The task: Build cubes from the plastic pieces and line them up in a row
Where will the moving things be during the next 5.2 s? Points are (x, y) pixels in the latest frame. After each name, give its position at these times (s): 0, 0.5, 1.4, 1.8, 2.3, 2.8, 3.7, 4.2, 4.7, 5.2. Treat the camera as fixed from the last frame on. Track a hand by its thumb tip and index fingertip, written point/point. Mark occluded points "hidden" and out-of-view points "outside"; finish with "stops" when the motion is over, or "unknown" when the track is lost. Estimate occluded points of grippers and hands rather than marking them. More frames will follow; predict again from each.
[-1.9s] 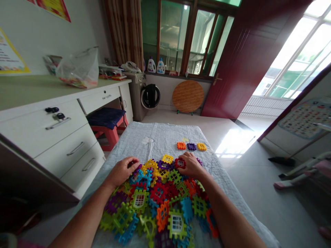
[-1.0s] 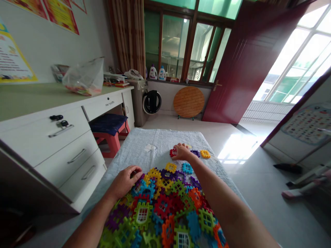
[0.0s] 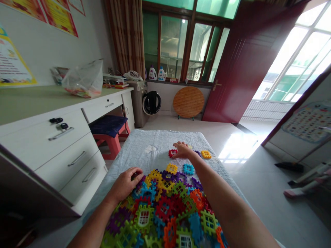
yellow plastic piece: (172, 169) (172, 169) (172, 168) (179, 170) (181, 170) (180, 167) (181, 169) (207, 153) stops
yellow plastic window piece: (155, 176) (155, 176) (155, 176) (155, 176) (155, 176) (156, 169) stops
right hand: (174, 157)/(174, 146) (195, 168)/(190, 159) (177, 168)/(174, 170) (186, 167)/(183, 163) (161, 179)/(156, 174) (186, 162)/(183, 160) (183, 176)/(177, 166) (208, 158)/(202, 149) (209, 158)/(203, 150) (208, 157)/(203, 145)

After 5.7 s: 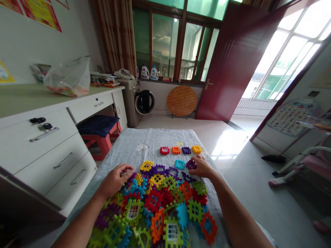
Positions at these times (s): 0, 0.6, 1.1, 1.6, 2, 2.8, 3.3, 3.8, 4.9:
dark purple plastic piece: (172, 172) (172, 172) (172, 172) (173, 171) (173, 170) (173, 169) (174, 165) (173, 171) (178, 166)
right hand: (191, 172)/(191, 162) (196, 170)/(190, 159) (193, 166)/(190, 160) (174, 174)/(172, 167) (173, 176)/(172, 166) (176, 164)/(174, 163) (174, 172)/(171, 159) (172, 179)/(173, 169) (177, 173)/(177, 163)

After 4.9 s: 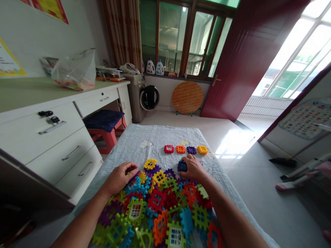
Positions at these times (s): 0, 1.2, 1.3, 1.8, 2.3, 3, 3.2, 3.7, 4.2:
dark purple plastic piece: (183, 166) (191, 149) stops
lime green plastic piece: hidden hidden hidden hidden hidden hidden hidden (125, 173) (126, 166)
left hand: (139, 169)/(138, 169) (138, 169)/(139, 169) (138, 169)/(139, 169) (138, 169)/(138, 169) (138, 169)/(138, 169) (136, 164)/(137, 165) (131, 164)/(134, 163) (126, 179)/(131, 167) (125, 167)/(125, 152)
right hand: (182, 173)/(182, 163) (193, 154)/(190, 146) (192, 154)/(189, 146) (192, 154)/(189, 146) (186, 171)/(184, 162) (183, 169)/(180, 161) stops

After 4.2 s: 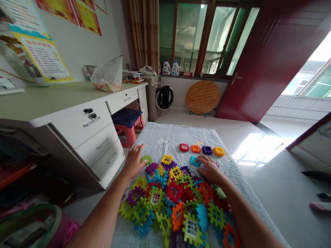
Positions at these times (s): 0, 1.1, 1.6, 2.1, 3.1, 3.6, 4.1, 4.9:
magenta-purple plastic piece: (152, 168) (150, 167) (152, 168) (149, 161) (150, 165) stops
magenta-purple plastic piece: (136, 196) (136, 196) (136, 196) (136, 196) (136, 196) (137, 192) (137, 192) (150, 161)
left hand: (146, 159)/(146, 146) (154, 174)/(157, 164) (154, 176)/(158, 160) (156, 166)/(155, 160) (143, 178)/(150, 162) (131, 203)/(141, 191) (132, 204)/(142, 185) (146, 170)/(152, 158)
right hand: (199, 169)/(195, 162) (207, 171)/(204, 167) (207, 172)/(204, 169) (207, 172)/(204, 169) (206, 173)/(202, 170) (205, 173)/(202, 170) (205, 172)/(202, 170) (201, 172)/(199, 172)

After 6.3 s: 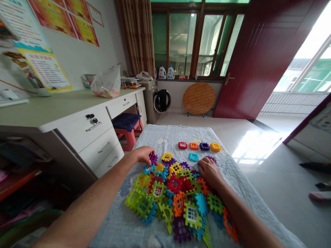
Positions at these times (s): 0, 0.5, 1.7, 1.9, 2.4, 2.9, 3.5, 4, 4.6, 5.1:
yellow plastic window piece: (167, 157) (167, 157) (167, 157) (167, 157) (167, 157) (167, 157) (167, 157) (167, 157) (168, 155) (171, 152)
magenta-purple plastic piece: (153, 159) (155, 152) (174, 144) stops
magenta-purple plastic piece: (153, 158) (155, 151) (173, 143) stops
left hand: (149, 165)/(154, 157) (153, 158)/(157, 151) (171, 149)/(173, 144) (171, 149)/(173, 143) (165, 151)/(166, 142) (154, 169)/(160, 161) (163, 157)/(163, 156) (164, 152)/(168, 150) (168, 160)/(169, 153) (172, 157)/(173, 150)
right hand: (199, 166)/(198, 167) (200, 166)/(198, 167) (200, 166)/(197, 166) (200, 166)/(197, 166) (201, 165)/(198, 166) (202, 167)/(198, 166) (202, 168)/(198, 166) (201, 168)/(198, 166) (201, 168)/(198, 166) (197, 165)/(193, 156)

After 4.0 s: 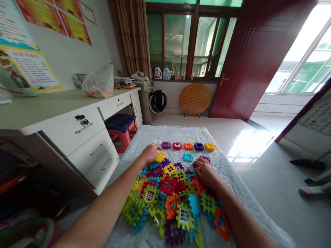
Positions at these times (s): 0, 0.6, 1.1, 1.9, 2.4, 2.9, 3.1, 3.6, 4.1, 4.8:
yellow plastic window piece: (161, 157) (162, 155) (165, 152) (170, 161) (170, 159) (173, 158) (173, 159) (175, 163) stops
left hand: (158, 153)/(162, 151) (162, 162)/(163, 154) (165, 158)/(166, 151) (175, 168)/(173, 146) (174, 167)/(165, 142) (175, 169)/(171, 145) (175, 170)/(174, 148) (176, 172)/(177, 156) (175, 171)/(175, 155) (175, 176)/(175, 156)
right hand: (195, 168)/(192, 166) (195, 168)/(192, 166) (190, 165)/(187, 157) (174, 166)/(172, 150) (171, 165)/(170, 155) (170, 165)/(167, 156) (174, 166)/(169, 162) (177, 167)/(175, 168) (175, 166)/(168, 162) (175, 170)/(170, 162)

